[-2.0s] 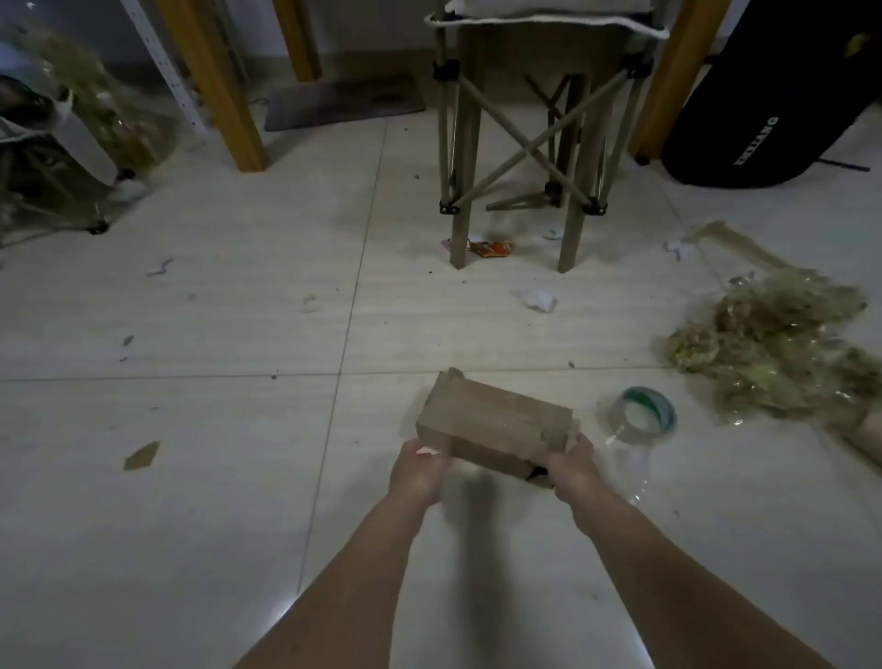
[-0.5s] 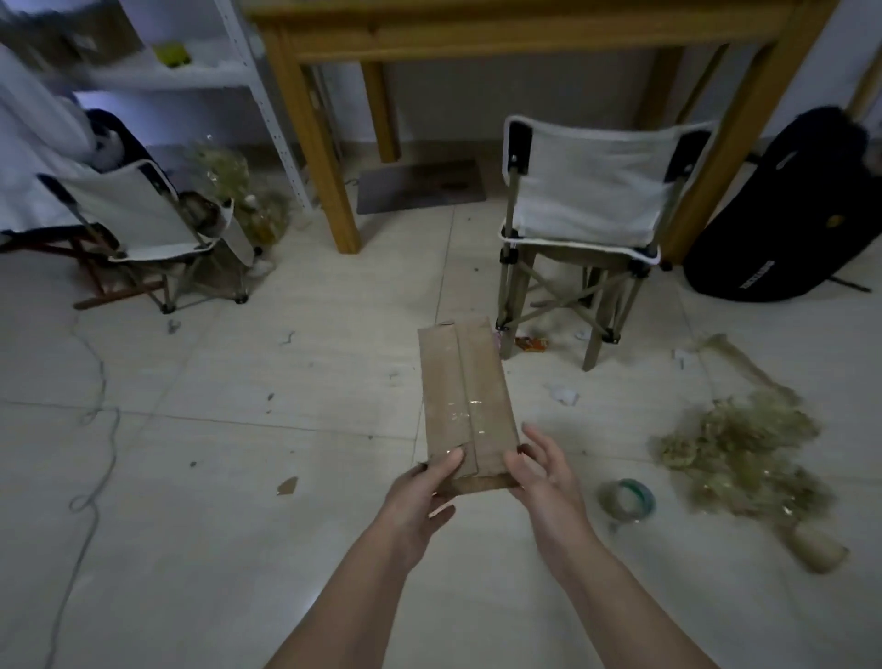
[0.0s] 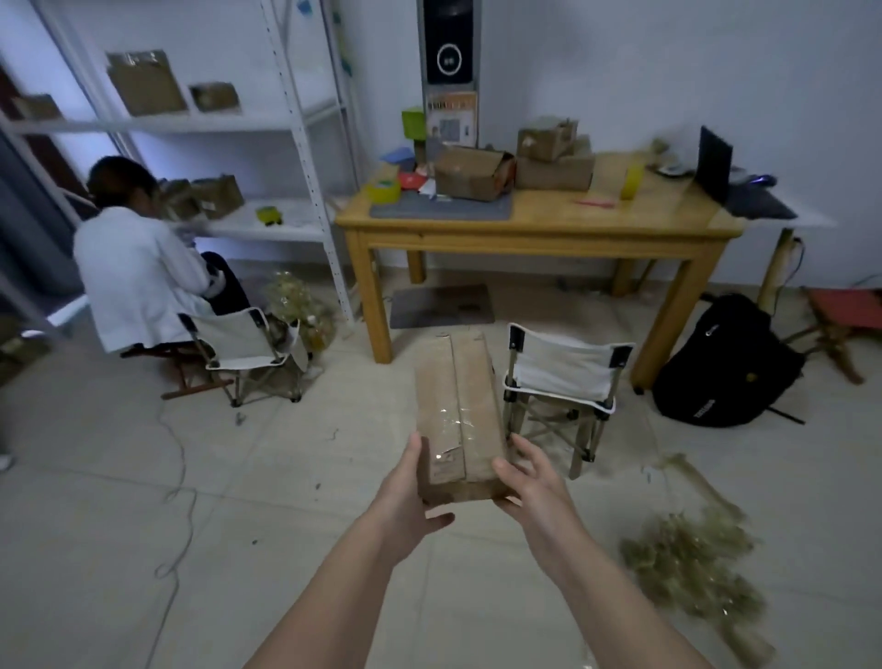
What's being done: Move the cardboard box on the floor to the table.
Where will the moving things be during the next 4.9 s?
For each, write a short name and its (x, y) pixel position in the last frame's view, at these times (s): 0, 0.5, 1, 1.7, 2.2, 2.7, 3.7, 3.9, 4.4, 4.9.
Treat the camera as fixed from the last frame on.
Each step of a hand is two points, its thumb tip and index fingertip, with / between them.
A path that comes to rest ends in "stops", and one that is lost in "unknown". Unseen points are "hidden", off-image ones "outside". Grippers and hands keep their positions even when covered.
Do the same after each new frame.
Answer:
long cardboard box with white shipping label: (459, 417) (414, 331) (293, 323) (323, 249) (381, 223) (368, 177) (450, 136) (461, 138) (480, 121) (490, 113)
left hand: (419, 432)/(451, 450) (360, 334)/(391, 370) (272, 363)/(298, 385) (298, 285)/(313, 299) (352, 222)/(364, 256) (339, 182)/(348, 197) (433, 135)/(435, 156) (445, 138)/(445, 153) (466, 118)/(467, 137) (475, 114)/(476, 120)
right hand: (490, 464)/(504, 434) (442, 397)/(478, 353) (313, 379)/(383, 345) (328, 281)/(391, 272) (393, 245)/(429, 236) (376, 186)/(402, 197) (455, 140)/(462, 149) (464, 141)/(472, 149) (482, 125)/(494, 134) (489, 121)/(506, 124)

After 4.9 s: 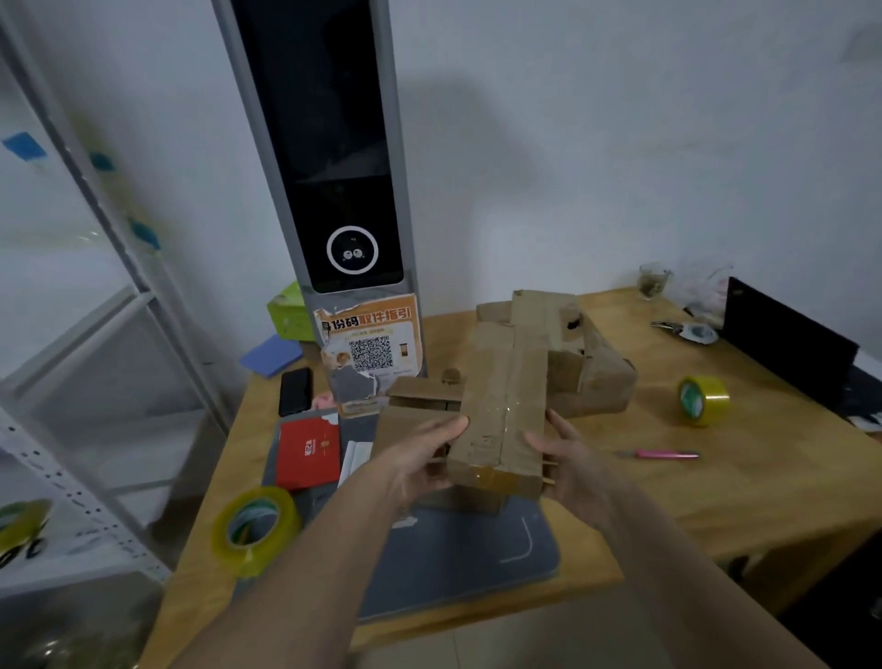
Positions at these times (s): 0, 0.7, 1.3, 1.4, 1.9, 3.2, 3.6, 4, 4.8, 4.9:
long cardboard box with white shipping label: (502, 408) (500, 320) (550, 251) (546, 255) (533, 300) (628, 457) (615, 446) (617, 460) (628, 463) (631, 465)
left hand: (471, 424)/(471, 427) (463, 355)/(473, 338) (575, 247)/(504, 258) (567, 255)/(504, 262) (514, 298)/(530, 297) (588, 426)/(566, 420) (592, 444)/(543, 434) (591, 460)/(555, 435) (588, 474)/(579, 468) (595, 474)/(591, 472)
right hand: (516, 445)/(533, 409) (506, 354)/(528, 317) (552, 290)/(577, 234) (551, 292)/(569, 241) (555, 303)/(556, 281) (644, 440)/(633, 412) (650, 423)/(638, 416) (642, 431)/(627, 435) (648, 422)/(637, 422) (650, 422)/(641, 420)

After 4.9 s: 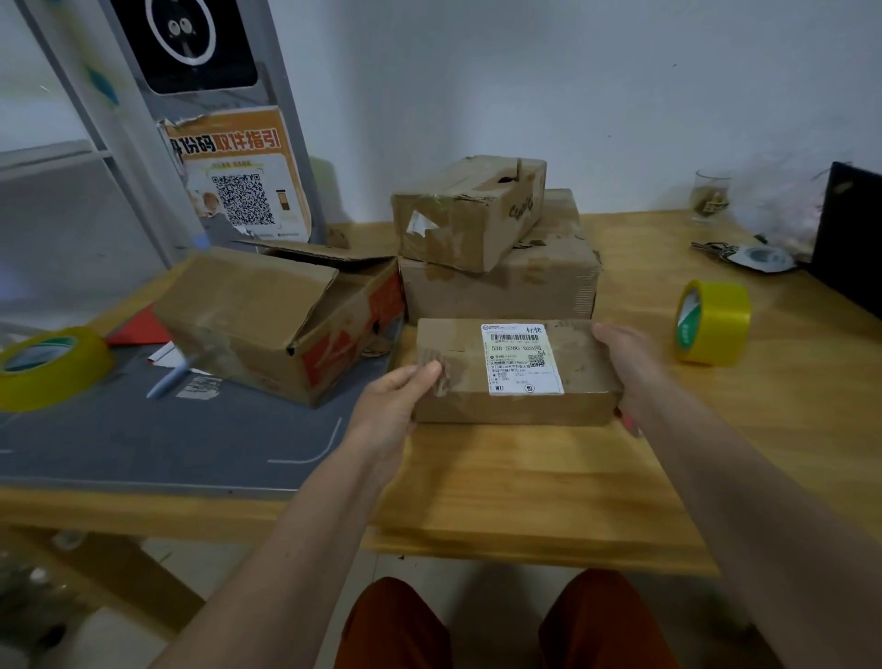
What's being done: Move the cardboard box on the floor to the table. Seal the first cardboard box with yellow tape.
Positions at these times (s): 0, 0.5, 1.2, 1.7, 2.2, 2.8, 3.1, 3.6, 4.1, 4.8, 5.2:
long cardboard box with white shipping label: (515, 370) (501, 335) (447, 317) (439, 353) (477, 368) (469, 363) stops
yellow tape roll: (711, 321) (711, 321) (711, 321) (711, 321) (711, 321) (711, 321) (712, 314) (744, 294) (675, 256) (624, 271) (601, 292)
left hand: (438, 364)/(448, 369) (426, 326)/(402, 292) (434, 304)/(448, 313) (441, 310)/(460, 339) (433, 326)/(378, 306) (590, 333)/(540, 302) (588, 344)/(543, 282) (660, 379)/(655, 308) (576, 302)/(547, 231) (555, 316)/(558, 306) (581, 351)/(594, 340)
right hand: (588, 325)/(581, 325) (562, 320)/(576, 315) (489, 378)/(546, 341) (526, 332)/(542, 312) (526, 398)/(543, 324) (620, 347)/(636, 302) (681, 330)/(753, 330) (703, 327)/(739, 304) (707, 275)/(678, 247) (633, 273)/(623, 249) (660, 290)/(704, 256)

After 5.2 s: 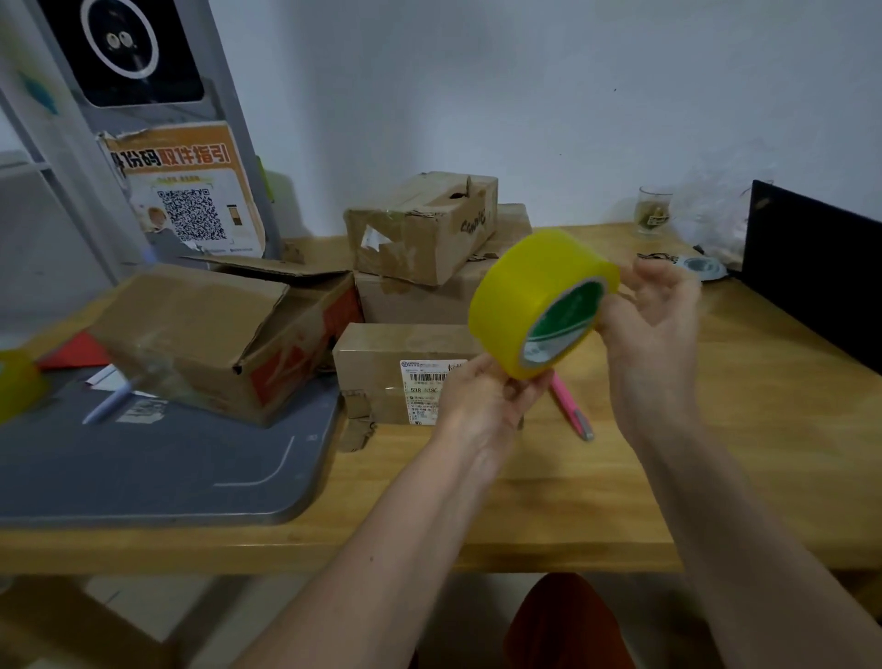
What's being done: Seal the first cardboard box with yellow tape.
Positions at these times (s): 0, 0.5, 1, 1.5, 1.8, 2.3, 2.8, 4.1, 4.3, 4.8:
yellow tape roll: (543, 303) (635, 308) (625, 303) (598, 299) (596, 307) (578, 306) (572, 310) (573, 320) (574, 328) (597, 347)
left hand: (525, 360)/(535, 350) (540, 357)/(562, 365) (486, 346)/(506, 337) (482, 302)/(483, 312) (490, 303)/(494, 314) (481, 304)/(482, 314) (462, 315)/(429, 270) (545, 398)/(512, 309) (540, 397)/(512, 315) (544, 396)/(514, 317)
right hand: (591, 300)/(627, 269) (597, 327)/(613, 322) (613, 299)/(636, 301) (612, 292)/(615, 289) (611, 300)/(615, 301) (597, 302)/(601, 306) (590, 304)/(590, 307) (585, 319)/(588, 317) (583, 328)/(585, 325) (606, 338)/(620, 340)

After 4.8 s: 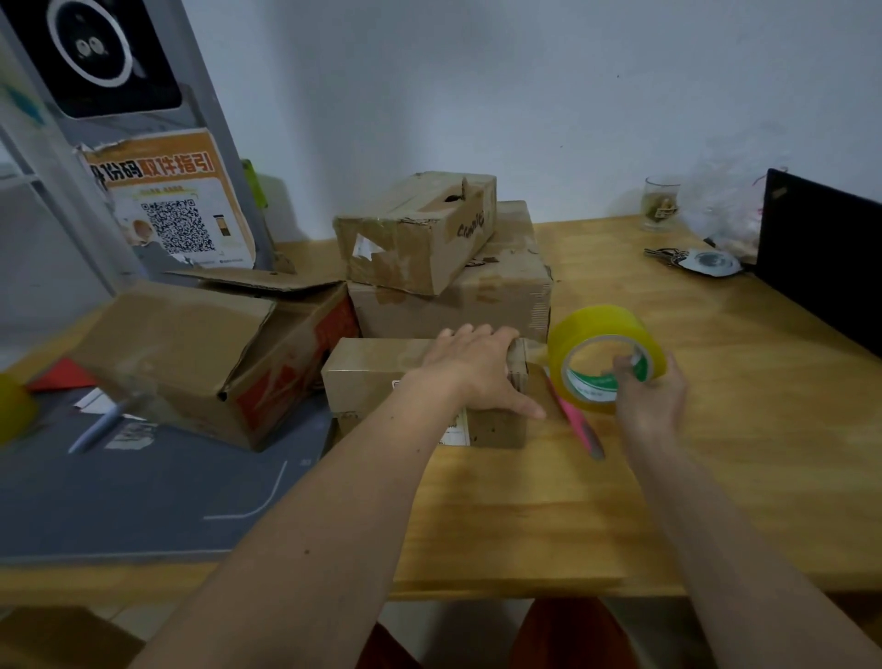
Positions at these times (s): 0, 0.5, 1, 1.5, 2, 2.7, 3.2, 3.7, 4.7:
long cardboard box with white shipping label: (425, 390) (456, 370) (475, 359) (464, 363) (466, 364) (466, 363) (450, 367) (453, 371) (481, 407)
yellow tape roll: (605, 357) (607, 303) (493, 195) (515, 187) (596, 209) (579, 287) (564, 295) (450, 249) (484, 311)
left hand: (548, 413)/(516, 327) (561, 370)/(530, 267) (496, 301)/(427, 231) (478, 303)/(423, 236) (476, 298)/(417, 233) (479, 301)/(428, 244) (539, 321)/(483, 272) (447, 337)/(401, 299) (436, 425)/(392, 332)
right hand: (614, 347)/(628, 348) (621, 294)/(626, 291) (506, 205)/(524, 190) (547, 163)/(548, 159) (627, 169)/(624, 153) (596, 265)/(591, 258) (579, 272)/(576, 271) (453, 261)/(468, 252) (486, 317)/(503, 306)

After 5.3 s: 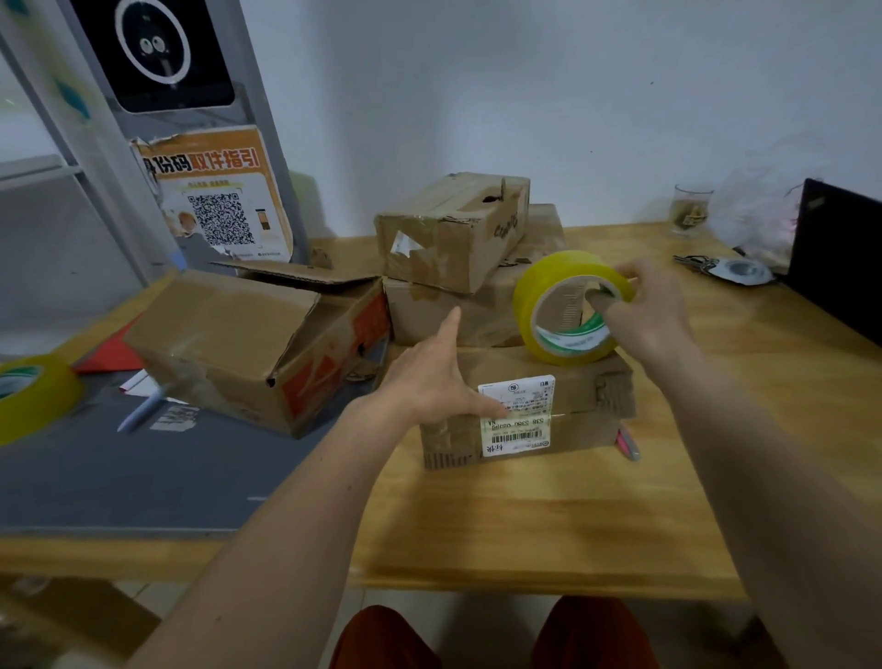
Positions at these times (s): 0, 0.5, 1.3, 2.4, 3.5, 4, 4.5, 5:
long cardboard box with white shipping label: (524, 404) (519, 405) (514, 403) (456, 400) (503, 360) (485, 353) (488, 357) (445, 369)
yellow tape roll: (572, 308) (564, 307) (615, 305) (605, 351) (604, 235) (632, 305) (618, 304) (555, 293)
left hand: (512, 416)/(456, 305) (557, 411)/(505, 300) (548, 409)/(502, 295) (536, 410)/(500, 315) (573, 314)/(531, 266) (548, 297)/(501, 251) (522, 282)/(468, 251) (554, 317)/(511, 218)
right hand: (594, 294)/(599, 279) (566, 313)/(585, 298) (614, 313)/(624, 313) (613, 344)/(610, 347) (589, 261)/(594, 261) (632, 305)/(631, 302) (621, 291)/(616, 290) (570, 293)/(564, 276)

